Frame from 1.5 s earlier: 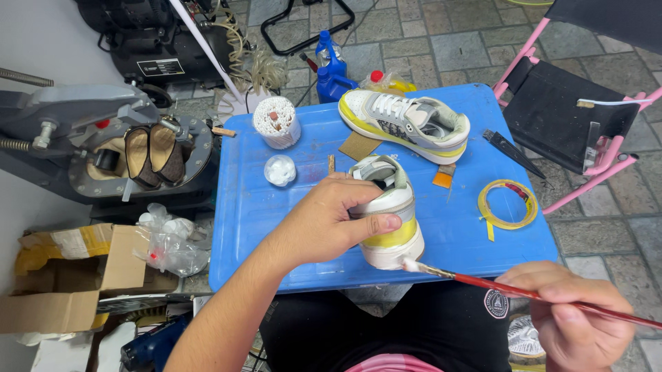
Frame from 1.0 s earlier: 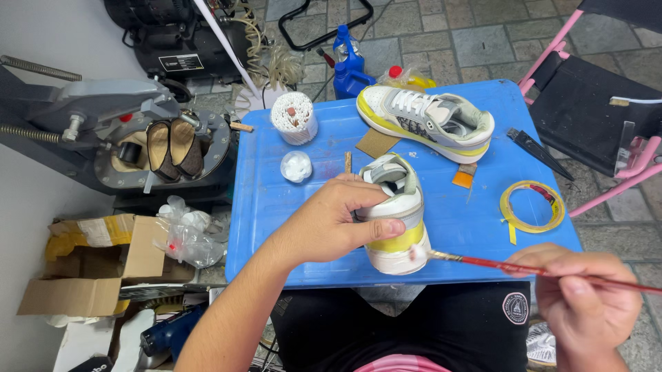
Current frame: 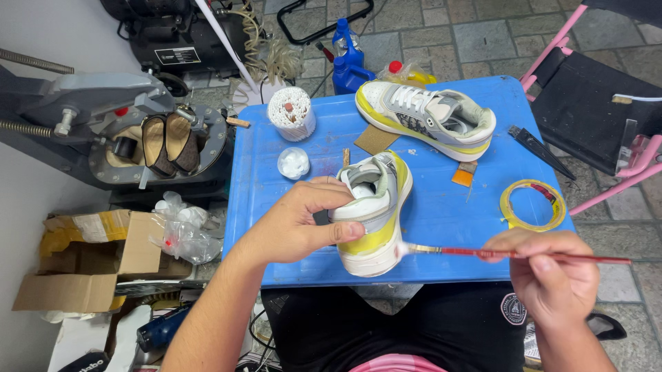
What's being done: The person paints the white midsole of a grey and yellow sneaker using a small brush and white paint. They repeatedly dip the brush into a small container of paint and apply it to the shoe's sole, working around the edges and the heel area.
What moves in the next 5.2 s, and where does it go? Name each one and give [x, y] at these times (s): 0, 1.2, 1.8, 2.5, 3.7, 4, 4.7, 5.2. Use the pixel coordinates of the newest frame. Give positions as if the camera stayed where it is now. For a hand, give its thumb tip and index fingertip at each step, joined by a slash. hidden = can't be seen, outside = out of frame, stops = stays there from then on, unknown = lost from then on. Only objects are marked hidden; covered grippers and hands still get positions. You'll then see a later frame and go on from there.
grey and white sneaker with yellow tape: [375, 212] [359, 211] [340, 218] [331, 223] [330, 216] [332, 212] [342, 214] [343, 214]
thin red-handled paintbrush: [514, 254] [472, 247] [491, 196] [316, 145] [397, 133] [429, 214] [417, 247] [423, 245]
left hand: [360, 236]/[363, 218] [333, 242]/[344, 219] [303, 276]/[309, 254] [272, 280]/[290, 264] [311, 256]/[294, 249] [307, 223]/[299, 224] [319, 220]/[316, 221] [321, 221]/[316, 222]
right hand: [541, 262]/[526, 259] [502, 250]/[488, 247] [514, 196]/[503, 203] [309, 151]/[314, 147] [428, 119]/[410, 130] [464, 193]/[451, 206] [431, 250]/[423, 242] [434, 247]/[425, 240]

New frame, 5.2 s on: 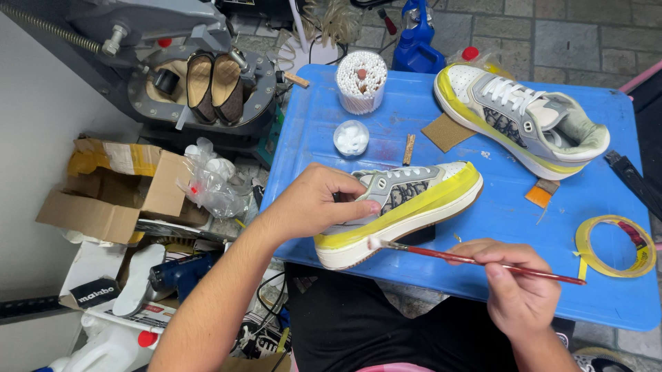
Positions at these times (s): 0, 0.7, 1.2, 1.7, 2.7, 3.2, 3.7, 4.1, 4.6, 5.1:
grey and white sneaker with yellow tape: [398, 209] [402, 209] [401, 208] [399, 206] [398, 207] [377, 218] [357, 222] [352, 218] [353, 216] [356, 208]
thin red-handled paintbrush: [478, 261] [490, 261] [508, 250] [503, 263] [533, 262] [569, 203] [379, 127] [373, 121] [410, 107] [488, 156]
left hand: [374, 211]/[366, 209] [378, 209]/[369, 207] [376, 207]/[368, 207] [376, 204]/[366, 209] [374, 202]/[359, 210] [343, 234]/[332, 224] [313, 263]/[298, 246] [311, 262]/[299, 248] [311, 255]/[304, 237] [319, 225]/[304, 214]
right hand: [490, 266]/[482, 257] [511, 268]/[500, 259] [521, 257]/[512, 248] [521, 266]/[511, 256] [538, 265]/[530, 258] [605, 210]/[587, 208] [372, 134]/[379, 129] [368, 125]/[374, 124] [422, 92]/[414, 105] [533, 140]/[510, 158]

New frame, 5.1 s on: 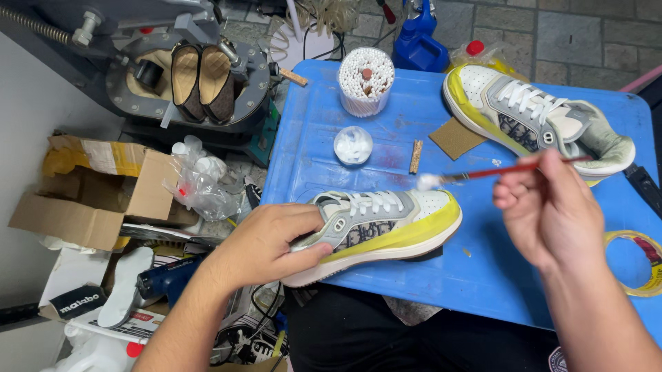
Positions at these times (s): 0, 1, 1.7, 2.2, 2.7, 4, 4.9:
grey and white sneaker with yellow tape: [369, 229] [378, 230] [381, 231] [379, 229] [376, 227] [366, 226] [374, 242]
thin red-handled paintbrush: [507, 169] [531, 279] [528, 270] [542, 280] [536, 278] [538, 263] [449, 156]
left hand: [330, 249]/[312, 236] [344, 232]/[326, 231] [347, 232]/[326, 234] [344, 228]/[323, 230] [338, 227]/[317, 225] [320, 224]/[298, 222] [325, 275]/[319, 260]
right hand: [556, 154]/[531, 173] [542, 284]/[529, 275] [538, 271]/[528, 261] [546, 281]/[534, 274] [554, 277]/[540, 273] [564, 267]/[550, 265] [449, 159]/[445, 158]

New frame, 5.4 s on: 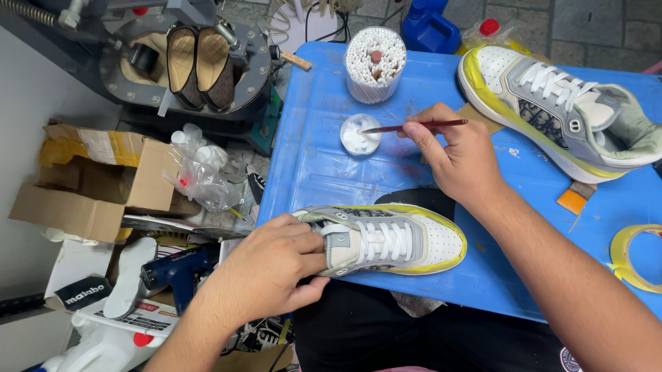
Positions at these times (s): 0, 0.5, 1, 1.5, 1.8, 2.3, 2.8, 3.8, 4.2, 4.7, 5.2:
grey and white sneaker with yellow tape: [374, 241] [374, 238] [369, 239] [377, 243] [383, 241] [377, 232] [378, 232] [376, 234] [378, 240] [368, 237] [344, 236]
thin red-handled paintbrush: [412, 127] [447, 111] [445, 120] [569, 207] [567, 283] [559, 293] [565, 296] [592, 280] [588, 268] [592, 268] [569, 274]
left hand: [324, 288]/[324, 267] [345, 279]/[319, 237] [351, 282]/[335, 243] [346, 256]/[320, 227] [352, 244]/[326, 215] [343, 228]/[321, 202] [342, 227]/[320, 200] [339, 230]/[317, 205] [343, 235]/[335, 194] [338, 254]/[343, 224] [342, 226]/[318, 193]
right hand: [410, 127]/[411, 130] [461, 96]/[450, 107] [481, 101]/[460, 116] [638, 203]/[602, 215] [620, 282]/[592, 291] [596, 298]/[576, 294] [597, 302]/[579, 297] [623, 282]/[603, 287] [617, 269]/[602, 277] [624, 275]/[604, 275] [599, 285]/[576, 276]

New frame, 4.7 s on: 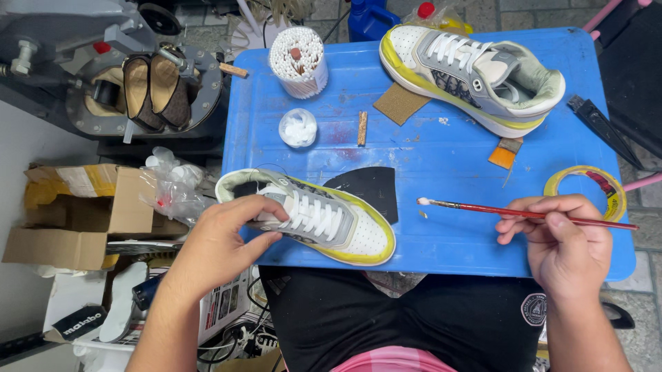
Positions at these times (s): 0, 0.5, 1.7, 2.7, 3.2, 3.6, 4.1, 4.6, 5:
grey and white sneaker with yellow tape: [308, 217] [290, 221] [262, 207] [265, 206] [254, 201] [243, 215] [245, 209] [246, 200] [243, 193]
thin red-handled paintbrush: [528, 214] [505, 223] [457, 267] [446, 247] [470, 251] [369, 137] [342, 126] [373, 104] [402, 112]
left hand: [282, 236]/[283, 208] [286, 211]/[260, 185] [241, 233]/[200, 211] [247, 230]/[208, 208] [236, 225]/[196, 206] [243, 221]/[216, 199] [250, 211]/[225, 187] [245, 199]/[218, 179] [237, 194]/[203, 177]
right hand: [555, 215]/[538, 219] [531, 228]/[511, 223] [469, 270]/[453, 250] [457, 254]/[444, 238] [481, 252]/[464, 239] [373, 141]/[365, 135] [342, 127]/[337, 124] [386, 94]/[373, 101] [428, 104]/[409, 112]

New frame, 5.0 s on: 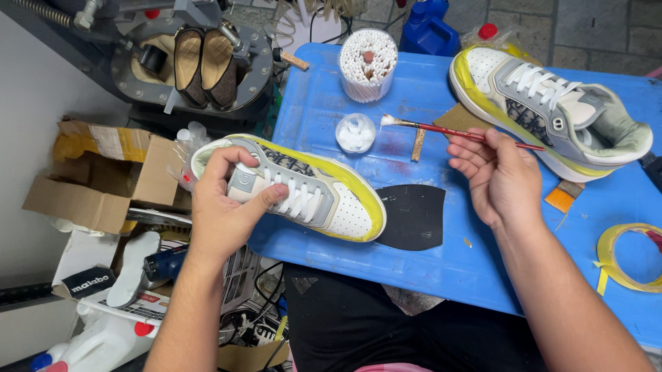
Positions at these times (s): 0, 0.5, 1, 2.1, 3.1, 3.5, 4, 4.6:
grey and white sneaker with yellow tape: [290, 189] [296, 184] [301, 187] [304, 179] [298, 179] [299, 180] [303, 190] [300, 191]
thin red-handled paintbrush: [462, 133] [477, 209] [508, 240] [507, 231] [518, 263] [497, 282] [510, 227] [502, 271]
left hand: [283, 189]/[253, 166] [278, 193]/[240, 170] [280, 199]/[243, 175] [286, 183]/[250, 158] [280, 173]/[248, 150] [279, 169]/[248, 146] [280, 175]/[253, 151] [275, 170]/[251, 147]
right hand: [495, 130]/[471, 134] [520, 209]/[493, 207] [535, 245]/[512, 237] [529, 243]/[511, 232] [533, 269]/[517, 255] [510, 286]/[497, 268] [540, 225]/[515, 229] [500, 272]/[505, 263]

